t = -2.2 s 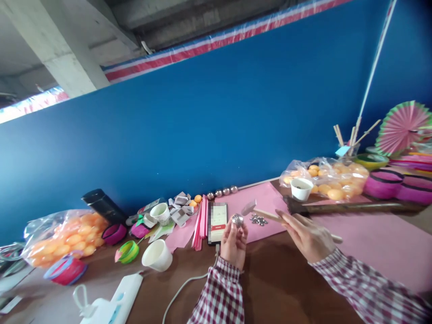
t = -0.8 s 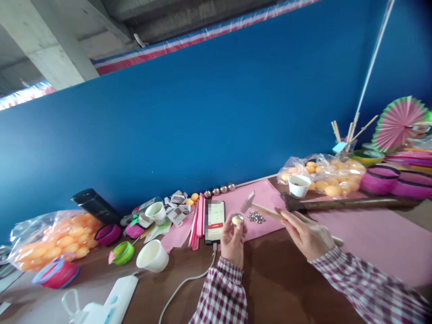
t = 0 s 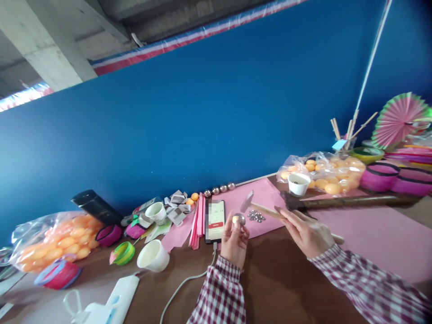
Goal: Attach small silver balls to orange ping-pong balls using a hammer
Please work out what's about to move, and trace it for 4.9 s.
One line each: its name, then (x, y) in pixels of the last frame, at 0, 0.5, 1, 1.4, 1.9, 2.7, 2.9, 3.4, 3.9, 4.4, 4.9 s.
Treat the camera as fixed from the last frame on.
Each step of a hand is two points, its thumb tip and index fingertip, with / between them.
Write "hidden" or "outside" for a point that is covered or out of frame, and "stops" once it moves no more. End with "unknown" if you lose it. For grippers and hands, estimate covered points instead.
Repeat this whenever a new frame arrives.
wooden-handled claw hammer: (280, 217) (280, 217) (280, 218) (279, 218) (279, 217) (277, 220) (279, 217) (367, 215) (353, 212) stops
left hand: (237, 224)/(232, 213) (236, 224)/(234, 217) (235, 223)/(232, 214) (235, 223)/(233, 215) (233, 222)/(234, 216) (230, 222)/(238, 221) (231, 221)/(239, 220) (238, 223)/(245, 224) (235, 222)/(244, 223) stops
right hand: (286, 221)/(279, 207) (285, 222)/(277, 208) (285, 221)/(278, 208) (284, 221)/(277, 208) (284, 222)/(276, 208) (282, 224)/(274, 210) (284, 222)/(276, 207) (360, 215)/(352, 206) (350, 213)/(344, 206) (300, 220)/(294, 214) (265, 217)/(266, 220)

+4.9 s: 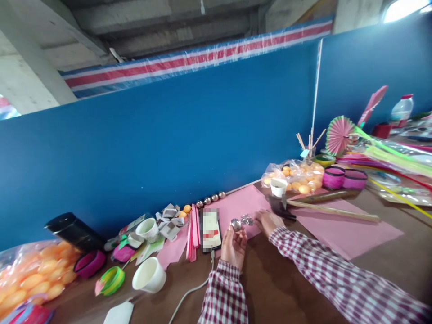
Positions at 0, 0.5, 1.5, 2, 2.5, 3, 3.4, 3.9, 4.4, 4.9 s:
left hand: (232, 227)/(236, 225) (235, 228)/(232, 222) (235, 228)/(233, 220) (241, 229)/(236, 219) stops
right hand: (255, 220)/(257, 222) (258, 220)/(256, 221) (252, 220)/(252, 224) (249, 224)/(249, 226) (249, 226)/(249, 229) stops

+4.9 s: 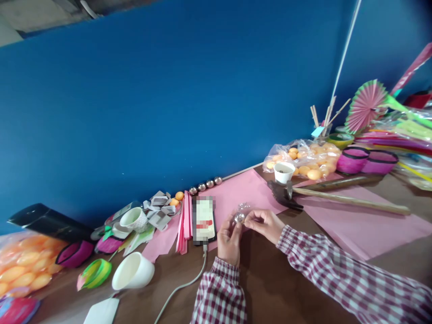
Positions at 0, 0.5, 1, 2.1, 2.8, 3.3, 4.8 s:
right hand: (245, 223)/(247, 226) (246, 221)/(247, 220) (247, 220)/(245, 223) (247, 222)/(245, 224) (247, 222)/(246, 225) (252, 214)/(250, 216) (247, 221)/(246, 224)

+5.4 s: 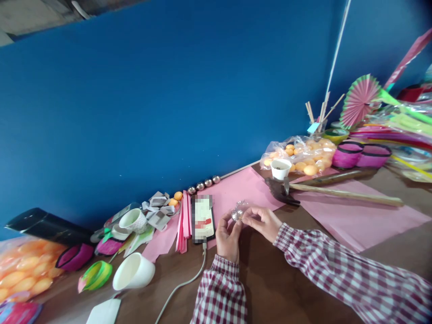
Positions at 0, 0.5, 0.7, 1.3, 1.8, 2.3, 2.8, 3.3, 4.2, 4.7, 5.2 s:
right hand: (244, 219)/(244, 221) (243, 219)/(244, 222) (244, 219)/(244, 222) (243, 220)/(243, 223) (243, 220)/(245, 222) (243, 220)/(246, 222) (243, 220)/(245, 221) (244, 220)/(246, 220) (243, 220)/(243, 214) (244, 224)/(239, 214) (244, 225)/(236, 211)

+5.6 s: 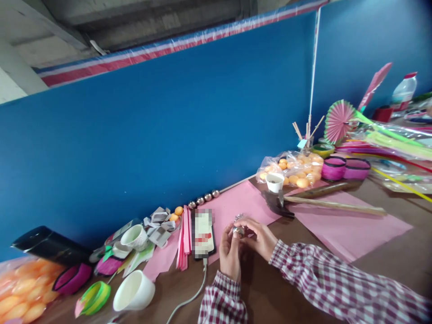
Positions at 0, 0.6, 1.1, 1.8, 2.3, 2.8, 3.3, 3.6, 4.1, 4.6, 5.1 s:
left hand: (236, 234)/(234, 226) (233, 233)/(231, 227) (232, 233)/(229, 226) (231, 233)/(226, 223) (234, 233)/(227, 224) (235, 234)/(230, 227) (236, 233)/(230, 226) stops
right hand: (243, 238)/(235, 227) (244, 231)/(238, 215) (248, 219)/(247, 221) (245, 222)/(243, 224) (242, 226)/(242, 228) (244, 226)/(242, 226) (244, 224)/(241, 226) (244, 225)/(243, 227) (243, 227)/(243, 230) (242, 230)/(242, 233) (241, 231)/(241, 234)

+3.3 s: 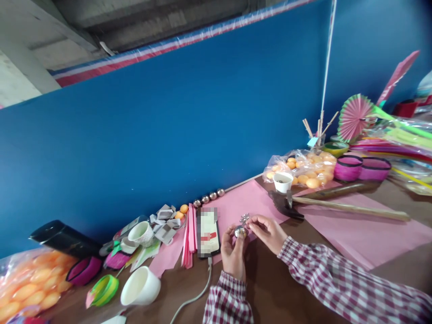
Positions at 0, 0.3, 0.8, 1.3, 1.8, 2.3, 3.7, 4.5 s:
right hand: (250, 225)/(247, 227) (250, 226)/(249, 227) (249, 228)/(249, 230) (248, 231)/(248, 233) stops

